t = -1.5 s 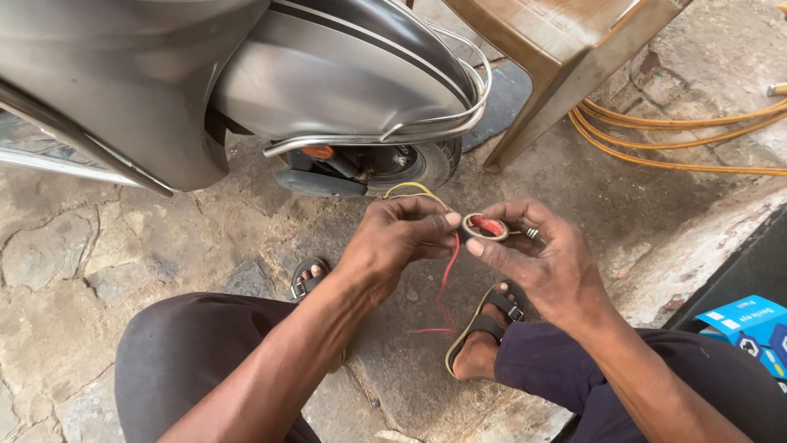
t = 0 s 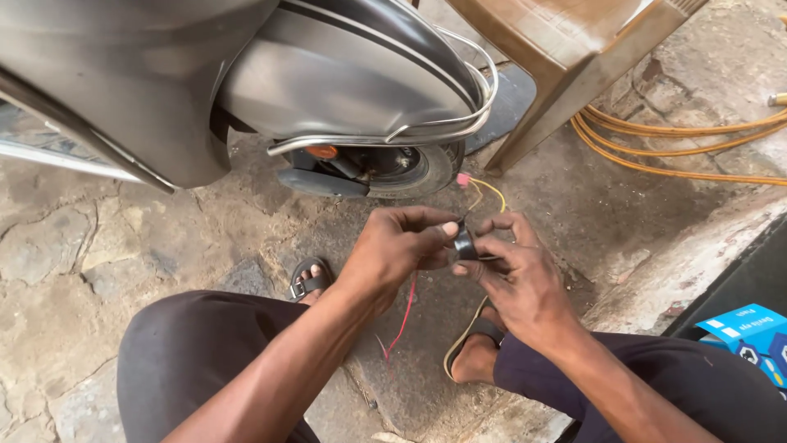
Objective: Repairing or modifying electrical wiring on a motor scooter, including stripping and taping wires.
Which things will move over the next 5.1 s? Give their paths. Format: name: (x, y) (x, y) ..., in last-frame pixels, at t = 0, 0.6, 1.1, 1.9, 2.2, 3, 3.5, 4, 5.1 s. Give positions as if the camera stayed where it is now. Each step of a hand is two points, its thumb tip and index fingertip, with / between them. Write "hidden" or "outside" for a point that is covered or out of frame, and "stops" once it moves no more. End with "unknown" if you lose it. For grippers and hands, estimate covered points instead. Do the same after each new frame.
yellow, red and black wire harness with pink connector: (460, 221) (491, 254) (481, 225) (473, 233) (487, 223) (477, 235) (443, 218) (472, 230) (491, 260)
roll of black electrical tape: (465, 244) (494, 219) (473, 217) (486, 202) (481, 205) (465, 222) hidden hidden hidden
left hand: (451, 228)/(457, 222) (483, 260)/(487, 251) (470, 230)/(465, 248) (476, 232)/(474, 236) (475, 221)/(466, 237) (474, 220)/(464, 225) (436, 202)/(439, 221) (468, 228)/(469, 234) (498, 283)/(505, 261)
right hand: (462, 269)/(459, 263) (513, 222)/(511, 225) (478, 250)/(496, 202) (512, 225)/(499, 237) (483, 244)/(485, 230) (482, 246)/(482, 245) unknown

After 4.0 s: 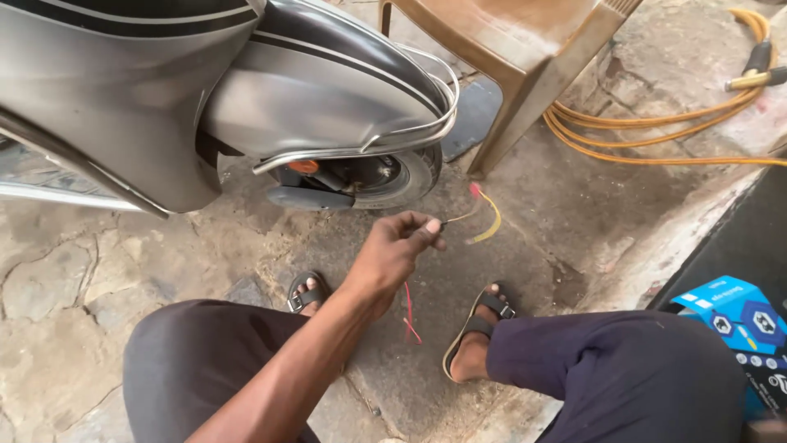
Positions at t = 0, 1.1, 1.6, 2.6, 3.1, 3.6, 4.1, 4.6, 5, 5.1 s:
yellow, red and black wire harness with pink connector: (443, 225) (459, 251) (450, 253) (360, 192) (375, 196) (389, 189) (390, 190) (397, 206) (404, 200) (410, 201)
left hand: (438, 223)/(442, 230) (467, 271)/(474, 251) (478, 256)/(505, 283) (415, 199)/(432, 189) (422, 198)/(438, 222) (433, 198)/(444, 215) (424, 203)/(428, 221) (426, 207)/(438, 237) (430, 214)/(425, 228) (424, 218)/(411, 225)
right hand: (692, 437)/(697, 405) outside/(770, 431) outside unknown

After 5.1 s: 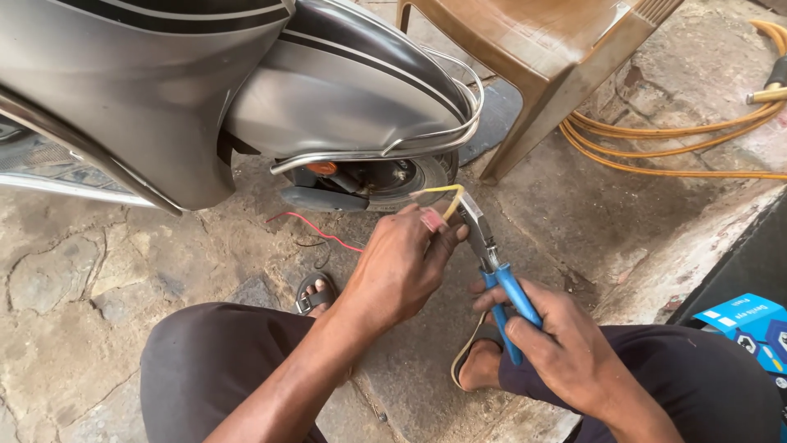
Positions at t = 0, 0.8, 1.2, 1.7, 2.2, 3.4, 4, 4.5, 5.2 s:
yellow, red and black wire harness with pink connector: (448, 209) (367, 240) (390, 249) (386, 238) (343, 217) (311, 155) (482, 294) (434, 224) (405, 210)
blue-handled pliers: (493, 265) (499, 287) (528, 304) (513, 332) (529, 287) (596, 313) (508, 200) (520, 202) (475, 241)
left hand: (463, 227)/(447, 233) (392, 231)/(407, 238) (414, 239)/(421, 270) (400, 227)/(433, 231) (355, 211)/(383, 209) (308, 143)/(363, 152) (480, 294)/(468, 301) (476, 226)/(471, 241) (435, 192)/(436, 204)
right hand: (510, 323)/(484, 303) (462, 317)/(456, 311) (490, 317)/(486, 306) (497, 322)/(485, 324) (500, 299)/(488, 305) (586, 291)/(563, 299) (492, 218)/(485, 229) (494, 233)/(486, 236) (476, 279)/(453, 274)

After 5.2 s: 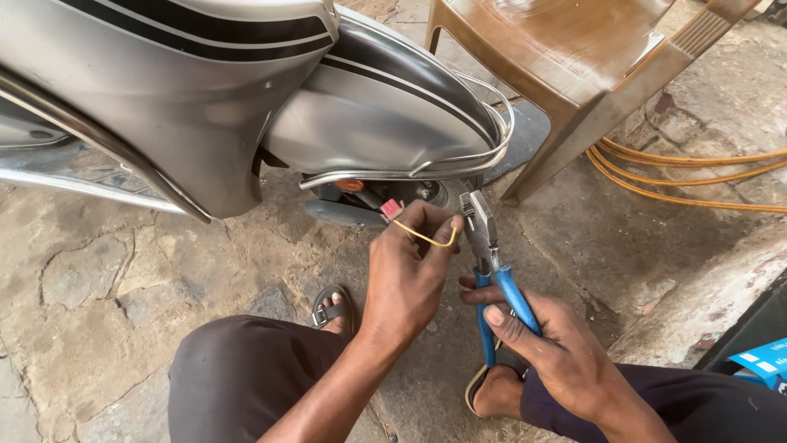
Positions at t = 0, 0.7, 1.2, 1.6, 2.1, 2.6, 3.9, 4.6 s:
yellow, red and black wire harness with pink connector: (425, 236) (430, 239) (425, 229) (412, 231) (452, 231) (482, 247) (493, 286) (501, 273)
blue-handled pliers: (494, 271) (497, 264) (482, 258) (517, 251) hidden hidden hidden hidden
left hand: (457, 221)/(456, 232) (467, 228)/(463, 234) (459, 217)/(464, 251) (431, 209)/(438, 223) (462, 196)/(466, 241) (478, 232)/(497, 277) (467, 274)/(497, 254) (494, 260)/(500, 267)
right hand: (494, 311)/(470, 302) (476, 306)/(481, 301) (468, 293)/(474, 300) (483, 273)/(466, 285) outside/(777, 346) outside/(724, 431) (512, 283)/(505, 265) (502, 282)/(501, 277)

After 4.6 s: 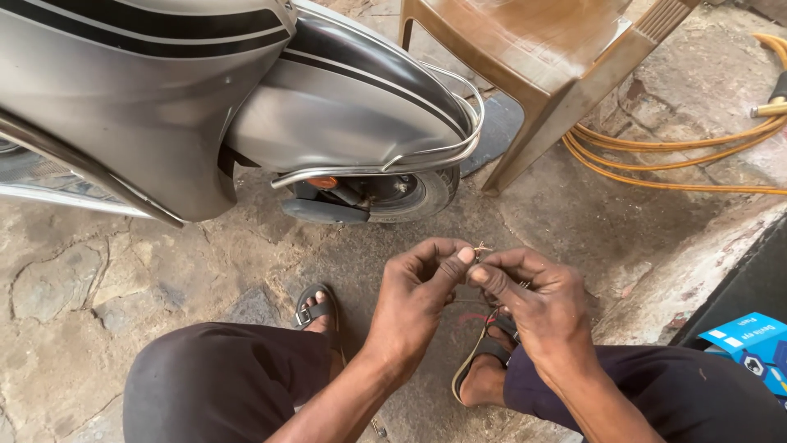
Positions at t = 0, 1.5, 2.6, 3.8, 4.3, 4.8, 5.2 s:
yellow, red and black wire harness with pink connector: (477, 265) (461, 316) (484, 316) (449, 307) (447, 312) (442, 287) (462, 273)
left hand: (468, 252)/(475, 259) (458, 278)/(461, 288) (477, 296)/(473, 286) (456, 280)/(452, 288) (456, 280)/(456, 282) (459, 275)/(454, 279) (460, 278)/(459, 269)
right hand: (478, 273)/(478, 268) (495, 288)/(479, 272) (491, 282)/(488, 297) (471, 288)/(471, 273) (475, 297)/(481, 274) (508, 273)/(502, 278) (481, 277)/(477, 287)

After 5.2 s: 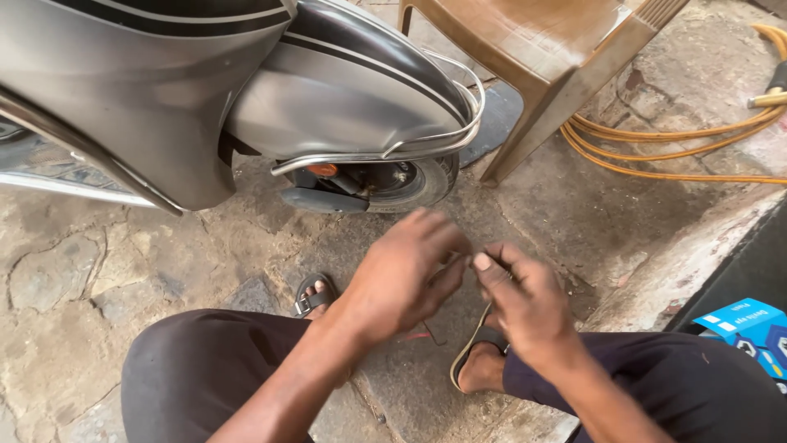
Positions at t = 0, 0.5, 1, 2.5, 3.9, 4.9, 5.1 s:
yellow, red and black wire harness with pink connector: (465, 261) (450, 288) (476, 246) (470, 242) (470, 251) (464, 260) (467, 263)
left hand: (463, 265)/(462, 256) (461, 260)/(455, 268) (462, 253)/(463, 242) (460, 240)/(460, 249) (464, 255)/(481, 232) (456, 259)/(454, 263) (463, 262)/(459, 248)
right hand: (484, 265)/(479, 275) (476, 273)/(479, 261) (501, 252)/(490, 263) (710, 375)/(691, 336) (467, 297)/(471, 297) (469, 291)/(473, 287) (467, 294)/(471, 288)

